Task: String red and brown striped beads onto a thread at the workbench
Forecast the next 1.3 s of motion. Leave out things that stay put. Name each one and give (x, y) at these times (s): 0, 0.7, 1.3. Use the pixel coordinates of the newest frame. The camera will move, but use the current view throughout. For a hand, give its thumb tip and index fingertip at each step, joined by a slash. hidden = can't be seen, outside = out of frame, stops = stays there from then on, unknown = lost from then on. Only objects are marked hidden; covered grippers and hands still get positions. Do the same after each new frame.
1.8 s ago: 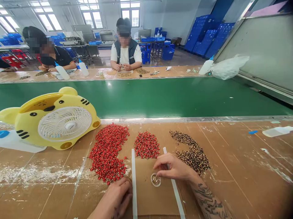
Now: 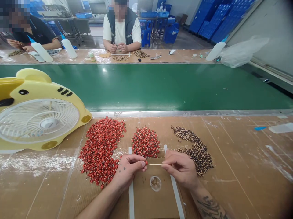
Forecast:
right hand: (163, 165)/(164, 169) (161, 161)/(163, 167) (184, 139)/(181, 139)

